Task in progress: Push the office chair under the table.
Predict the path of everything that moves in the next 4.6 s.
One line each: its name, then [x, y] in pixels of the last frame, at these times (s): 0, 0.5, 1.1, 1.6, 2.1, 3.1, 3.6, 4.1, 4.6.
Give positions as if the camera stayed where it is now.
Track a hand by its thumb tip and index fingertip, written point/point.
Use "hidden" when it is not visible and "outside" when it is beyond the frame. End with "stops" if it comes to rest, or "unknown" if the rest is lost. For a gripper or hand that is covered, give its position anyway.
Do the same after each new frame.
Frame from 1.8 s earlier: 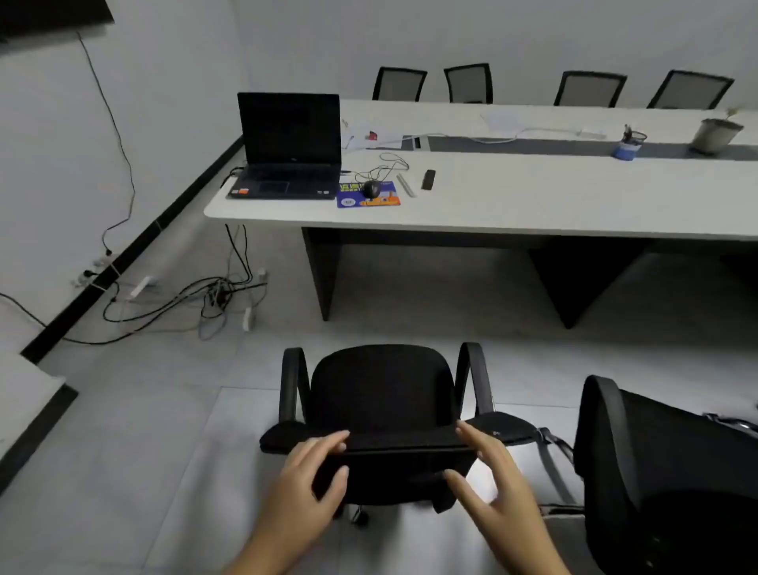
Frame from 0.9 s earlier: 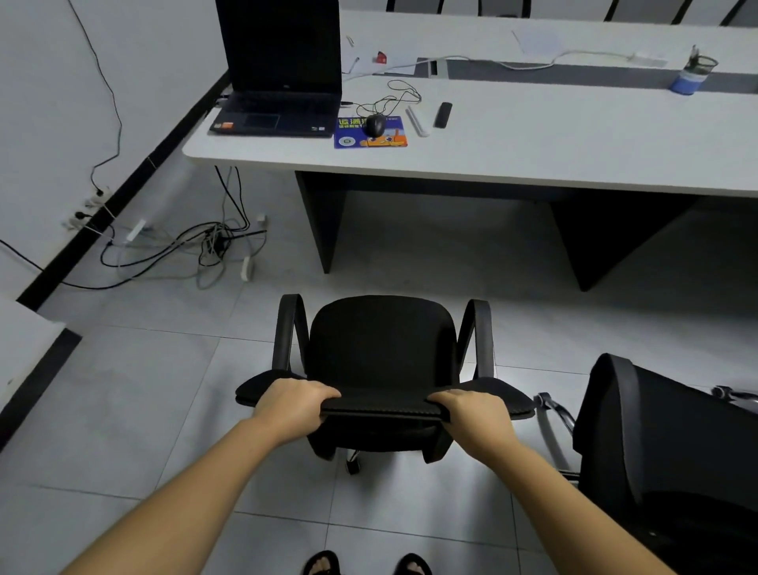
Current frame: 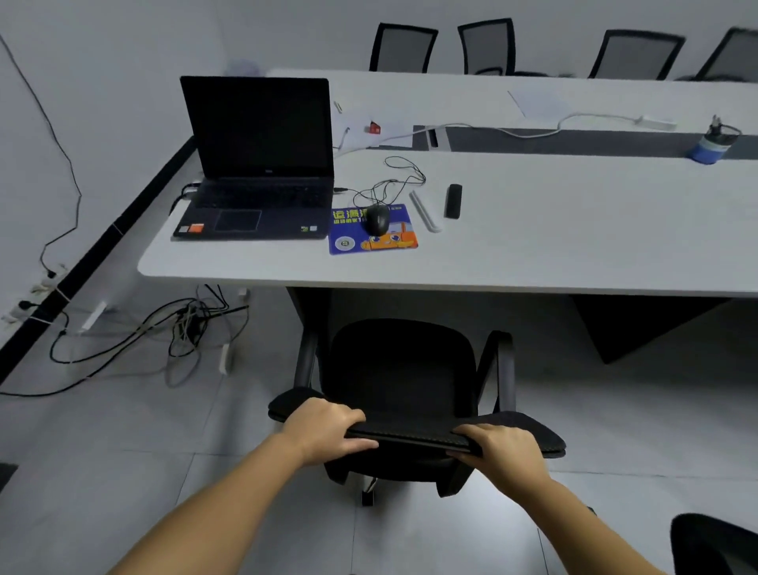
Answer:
black mesh office chair: [405, 409] [406, 337] [396, 331] [414, 338] stops
left hand: [374, 444]/[368, 409] [388, 311]/[365, 323] [384, 289]/[364, 293] [379, 281]/[378, 265] [351, 409]/[367, 371] unknown
right hand: [451, 454]/[457, 437] [446, 331]/[450, 320] [437, 305]/[441, 297] [442, 300]/[445, 272] [493, 467]/[511, 427] unknown

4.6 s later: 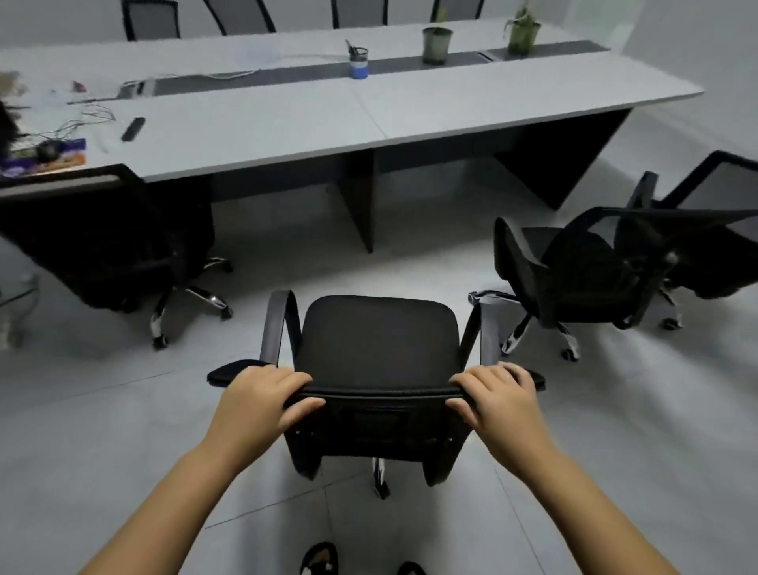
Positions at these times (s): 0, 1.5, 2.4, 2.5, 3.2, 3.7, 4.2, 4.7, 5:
black mesh office chair: [379, 385] [312, 241] [292, 193] [288, 193] [377, 168] stops
left hand: [323, 388]/[304, 388] [266, 158]/[253, 174] [248, 114]/[238, 125] [243, 117]/[236, 125] [252, 107]/[243, 104] [278, 142]/[278, 125] [365, 171]/[374, 153] [538, 224]/[553, 209] [621, 238]/[640, 222]
right hand: [448, 387]/[454, 385] [334, 149]/[345, 163] [306, 109]/[315, 119] [303, 109]/[312, 119] [312, 120]/[309, 101] [344, 168]/[350, 145] [427, 206]/[444, 187] [613, 288]/[646, 272] [679, 317]/[719, 304]

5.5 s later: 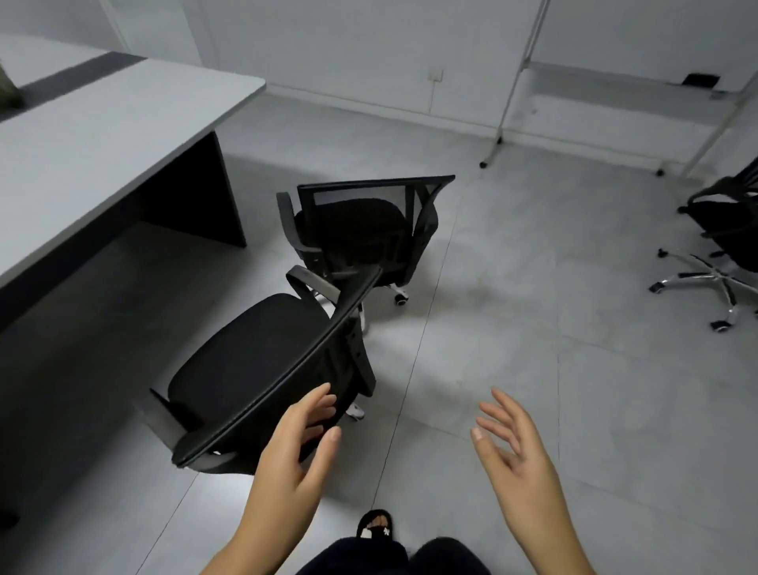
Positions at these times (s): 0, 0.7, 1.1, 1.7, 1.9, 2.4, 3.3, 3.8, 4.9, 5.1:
black mesh office chair: [272, 373] [287, 381] [288, 380] [240, 388] [197, 398] [110, 414] [12, 408] outside [71, 327] [71, 327]
left hand: [336, 437]/[338, 389] [291, 382]/[263, 387] [277, 401]/[260, 421] [214, 390]/[200, 412] [133, 413]/[119, 437] outside outside outside [102, 369]/[84, 349] [226, 291]/[219, 267]
right hand: [472, 434]/[487, 391] [348, 311]/[325, 288] [355, 330]/[341, 316] [288, 312]/[280, 299] [233, 326]/[225, 310] [75, 349]/[90, 342] outside outside [231, 290]/[221, 260] [330, 250]/[328, 220]

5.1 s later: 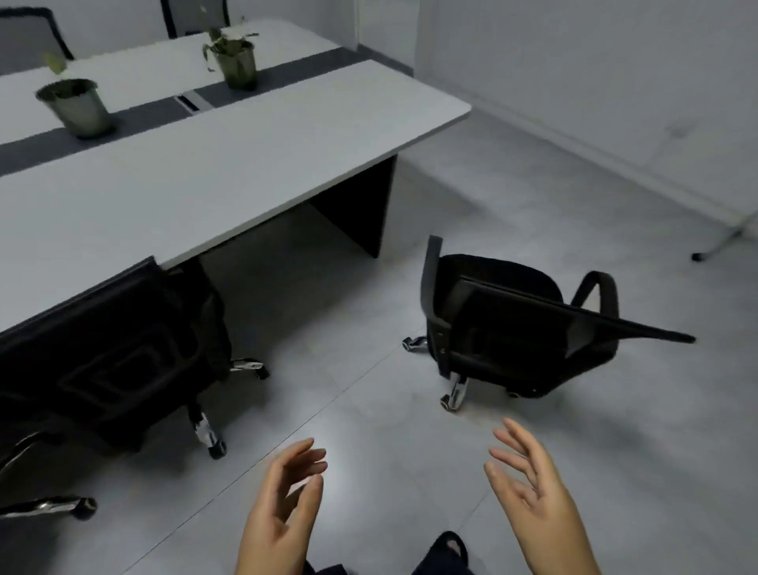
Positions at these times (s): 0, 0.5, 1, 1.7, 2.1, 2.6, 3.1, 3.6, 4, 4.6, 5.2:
black mesh office chair: [515, 326] [515, 326] [515, 326] [513, 311] [484, 298] [414, 287] [367, 264] [352, 241] [337, 241] [331, 234] [315, 283]
left hand: [322, 482]/[327, 452] [565, 391]/[569, 367] [560, 287]/[551, 278] [547, 334]/[550, 319] [547, 297]/[529, 305] [451, 253]/[425, 279] [379, 228]/[360, 240] [349, 191]/[333, 203] [325, 183]/[308, 197] [317, 181]/[301, 183] [387, 137]/[387, 133]
right hand: [482, 466]/[497, 422] [674, 445]/[706, 412] [632, 321]/[641, 297] [630, 315]/[625, 296] [597, 285]/[592, 270] [496, 246]/[495, 244] [432, 205]/[430, 210] [398, 183]/[394, 175] [374, 175]/[372, 168] [370, 144]/[359, 137] [455, 136]/[452, 118]

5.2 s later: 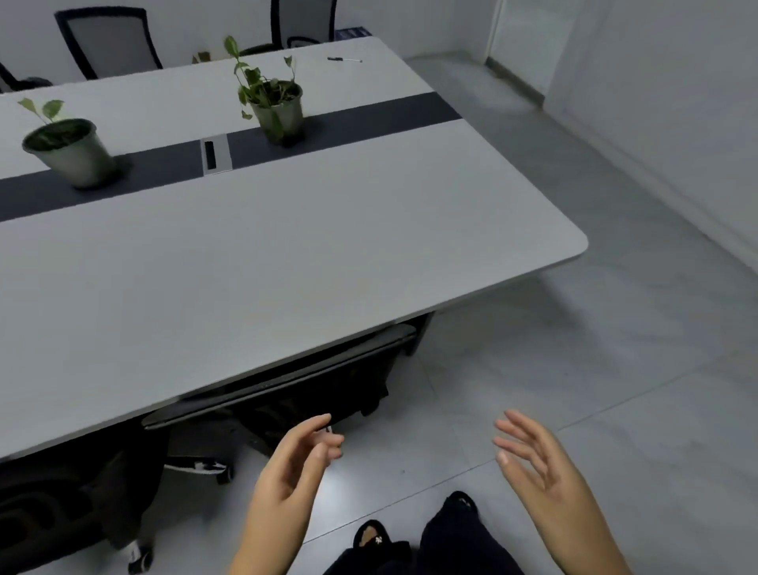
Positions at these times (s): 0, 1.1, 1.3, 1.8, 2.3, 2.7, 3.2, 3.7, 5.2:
left hand: [327, 453]/[340, 426] [743, 288]/[726, 271] [728, 222]/[726, 208] [709, 119]/[708, 110] [693, 62]/[687, 57] [614, 18]/[603, 21] outside outside outside
right hand: [495, 457]/[498, 417] outside outside outside [740, 82]/[740, 67] [662, 13]/[655, 13] outside outside outside

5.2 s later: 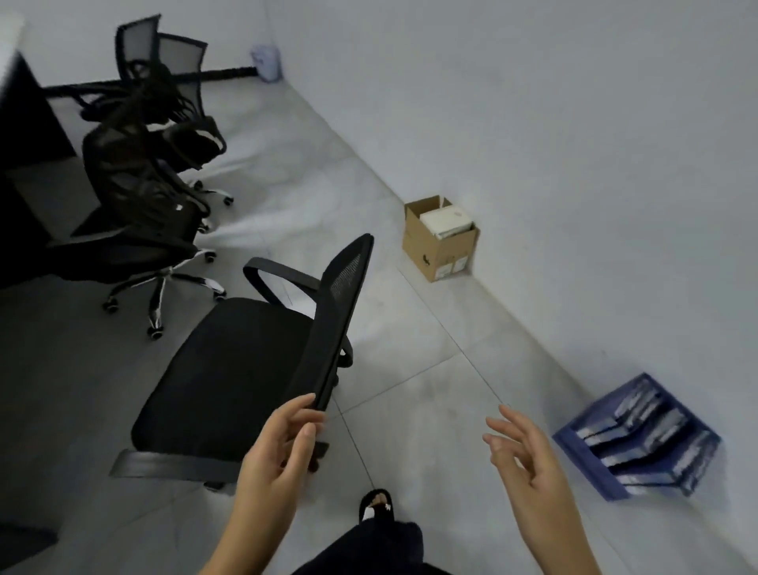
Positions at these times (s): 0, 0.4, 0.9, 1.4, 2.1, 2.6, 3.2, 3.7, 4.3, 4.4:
black mesh office chair: [261, 373] [261, 373] [283, 361] [262, 344] [149, 310] [74, 306] [9, 301] outside outside outside
left hand: [307, 431]/[321, 401] [296, 325]/[299, 292] [346, 309]/[334, 334] [308, 302]/[297, 335] [142, 276]/[145, 314] [82, 277]/[78, 303] outside/[2, 298] outside outside outside
right hand: [492, 445]/[494, 412] [411, 271]/[406, 251] [371, 266]/[359, 269] [329, 246]/[330, 260] [192, 231]/[202, 241] [113, 224]/[118, 231] [16, 215]/[25, 224] outside outside outside

